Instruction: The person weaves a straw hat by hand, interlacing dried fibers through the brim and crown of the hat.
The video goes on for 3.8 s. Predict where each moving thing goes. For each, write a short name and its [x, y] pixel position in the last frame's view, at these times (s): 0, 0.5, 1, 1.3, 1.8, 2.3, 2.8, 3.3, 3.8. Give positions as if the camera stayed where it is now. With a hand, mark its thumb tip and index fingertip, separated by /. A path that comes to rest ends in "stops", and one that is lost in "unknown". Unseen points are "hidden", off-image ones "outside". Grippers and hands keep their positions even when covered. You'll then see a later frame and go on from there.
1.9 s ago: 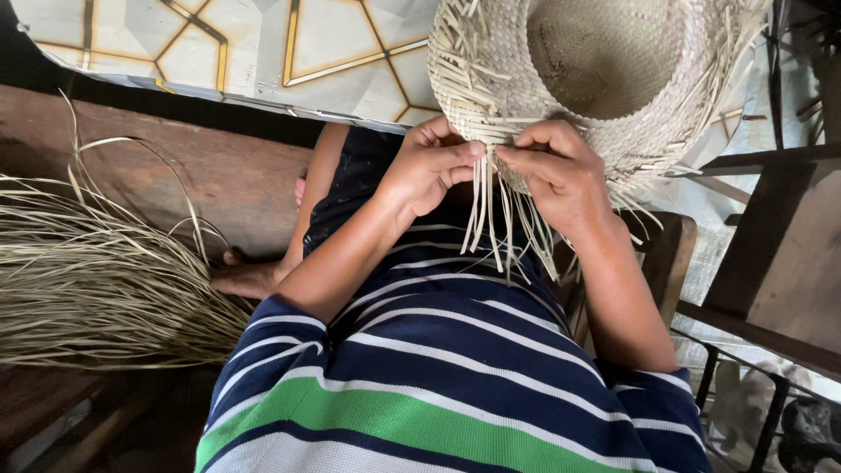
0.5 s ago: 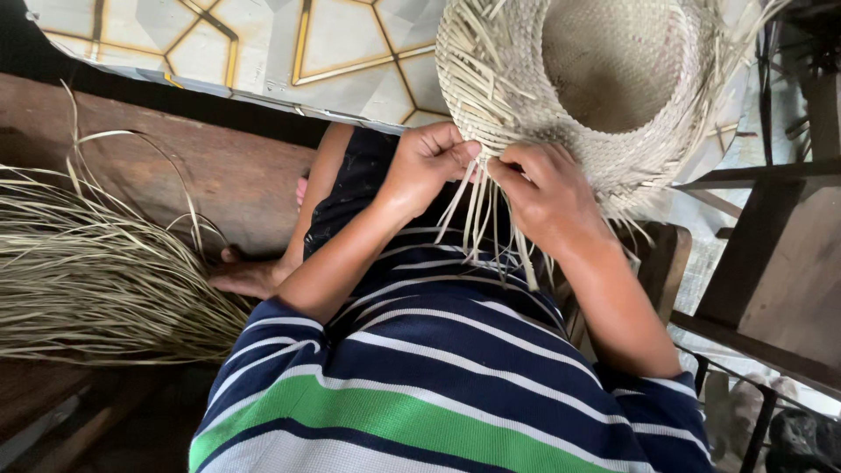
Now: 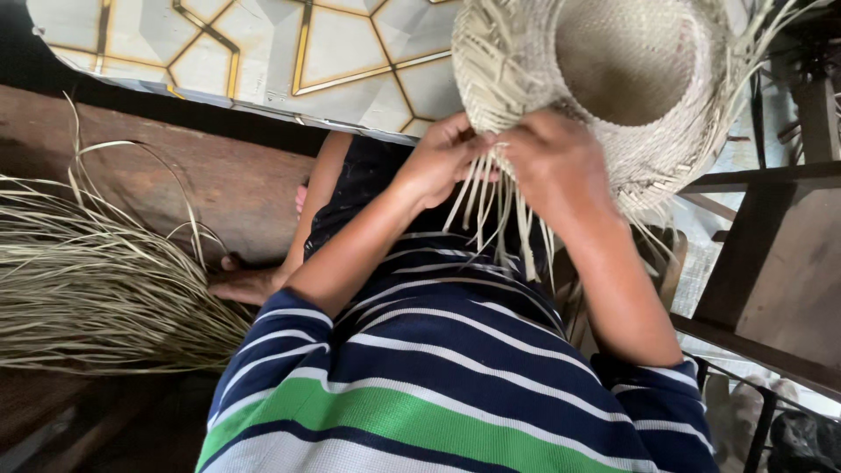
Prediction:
woven straw hat: [611, 72] [649, 119] [620, 115] [615, 114] [613, 118] [617, 118] [616, 119] [611, 120] [605, 113]
left hand: [496, 133]/[501, 126] [510, 141]/[511, 139] [486, 141]/[481, 162] [458, 138]/[467, 134] [464, 186]/[466, 178] [468, 177]/[467, 166] [463, 173]/[467, 168] [468, 169]/[469, 156] [472, 149]/[473, 151]
right hand: [498, 142]/[502, 146] [512, 157]/[520, 158] [508, 168]/[503, 157] [498, 165]/[496, 155] [498, 168]/[497, 159] [498, 172]/[497, 167] [497, 173]/[495, 165] [495, 175]/[493, 169] [506, 182]/[495, 180]

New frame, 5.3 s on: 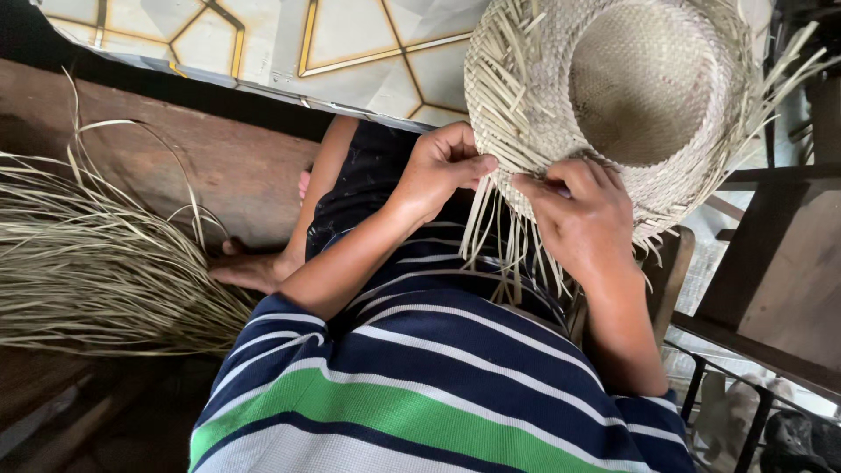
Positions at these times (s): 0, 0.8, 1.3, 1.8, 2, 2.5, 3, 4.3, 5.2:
woven straw hat: [620, 92] [622, 94] [620, 91] [622, 85] [619, 86] [624, 93] [613, 66] [651, 89] [648, 80]
left hand: [495, 161]/[489, 155] [502, 167]/[498, 153] [490, 149]/[485, 157] [499, 157]/[496, 157] [501, 160]/[499, 160] [493, 148]/[485, 148] [465, 106]/[472, 129] [479, 146]/[485, 135] [494, 118]/[490, 110]
right hand: [535, 189]/[524, 191] [535, 180]/[513, 180] [529, 180]/[512, 176] [530, 182]/[517, 181] [528, 182]/[516, 180] [519, 171]/[492, 168] [505, 156]/[485, 155] [514, 127]/[522, 115] [522, 126]/[520, 120]

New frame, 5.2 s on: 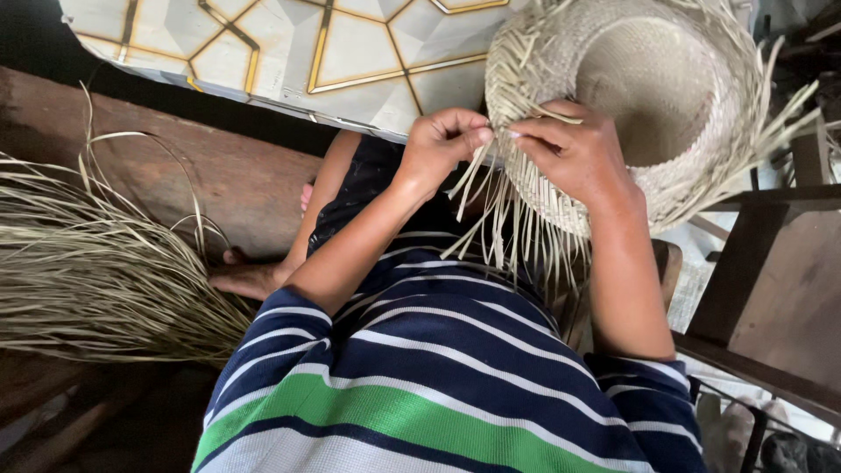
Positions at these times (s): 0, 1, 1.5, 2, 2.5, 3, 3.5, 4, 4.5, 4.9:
left hand: [491, 133]/[486, 126] [489, 140]/[485, 130] [490, 141]/[487, 134] [488, 141]/[487, 132] [497, 145]/[494, 127] [501, 155]/[489, 127] [494, 134]/[491, 135] [512, 157]/[502, 152] [515, 154]/[508, 146] [516, 153]/[511, 145]
right hand: [516, 140]/[514, 134] [517, 145]/[511, 142] [515, 148]/[510, 144] [517, 147]/[514, 143] [517, 151]/[516, 149] [529, 160]/[523, 154] [578, 187]/[546, 170] [619, 188]/[620, 174] [563, 181]/[540, 176] [558, 178]/[538, 175]

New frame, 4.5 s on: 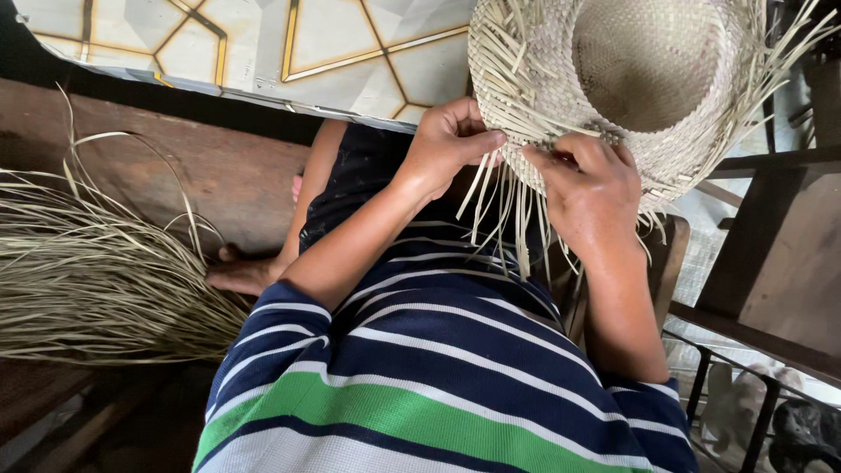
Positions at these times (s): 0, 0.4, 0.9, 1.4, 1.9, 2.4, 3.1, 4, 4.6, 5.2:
left hand: [504, 136]/[497, 127] [505, 135]/[500, 125] [513, 139]/[506, 123] [499, 122]/[497, 125] [497, 133]/[498, 129] [483, 144]/[489, 129] [490, 130]/[491, 130] [496, 128]/[494, 113] [500, 138]/[495, 122] [512, 146]/[505, 130]
right hand: [555, 163]/[531, 158] [550, 160]/[529, 158] [536, 151]/[521, 148] [530, 145]/[516, 147] [519, 149]/[501, 155] [505, 127]/[500, 114] [504, 129]/[499, 119] [505, 134]/[504, 133] [510, 132]/[509, 134] [525, 142]/[517, 145]

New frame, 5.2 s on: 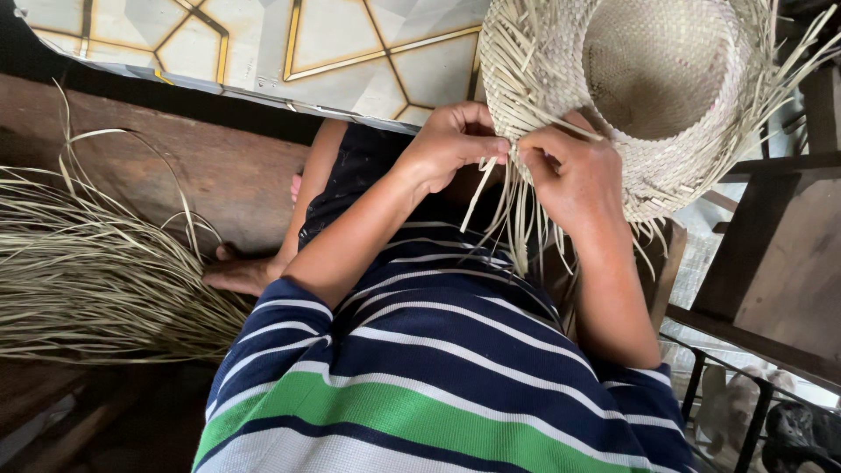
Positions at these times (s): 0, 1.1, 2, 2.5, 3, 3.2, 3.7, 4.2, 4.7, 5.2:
left hand: [513, 148]/[507, 131] [516, 143]/[505, 130] [514, 140]/[505, 136] [513, 141]/[507, 135] [506, 129]/[506, 130] [507, 126]/[507, 127] [516, 141]/[507, 135] [499, 129]/[499, 132] [475, 125]/[482, 122] [485, 135]/[492, 130]
right hand: [526, 144]/[519, 146] [594, 168]/[567, 151] [558, 151]/[533, 153] [553, 152]/[528, 157] [544, 155]/[526, 156] [530, 151]/[523, 145] [536, 155]/[526, 159] [517, 148]/[510, 143] [509, 133]/[507, 121] [514, 131]/[514, 118]

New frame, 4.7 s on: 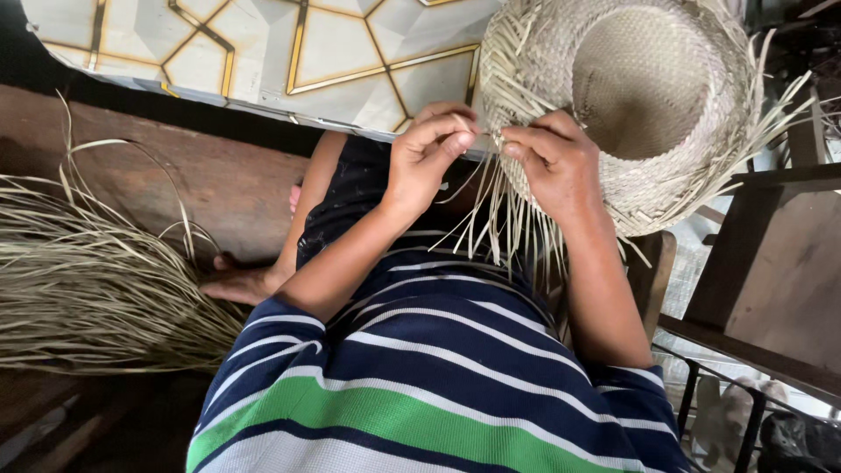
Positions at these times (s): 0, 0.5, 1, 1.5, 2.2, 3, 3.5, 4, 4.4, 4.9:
left hand: [473, 134]/[479, 131] [482, 144]/[489, 139] [506, 171]/[510, 166] [493, 146]/[495, 143] [484, 150]/[491, 146] [496, 143]/[495, 129] [507, 156]/[488, 125] [527, 171]/[522, 159] [523, 173]/[517, 165] [526, 157]/[519, 160]
right hand: [505, 143]/[503, 131] [509, 140]/[510, 128] [509, 138]/[511, 129] [512, 143]/[509, 132] [505, 152]/[502, 153] [504, 152]/[502, 150] [519, 155]/[513, 159] [533, 172]/[531, 167] [550, 186]/[527, 180] [579, 188]/[551, 175]

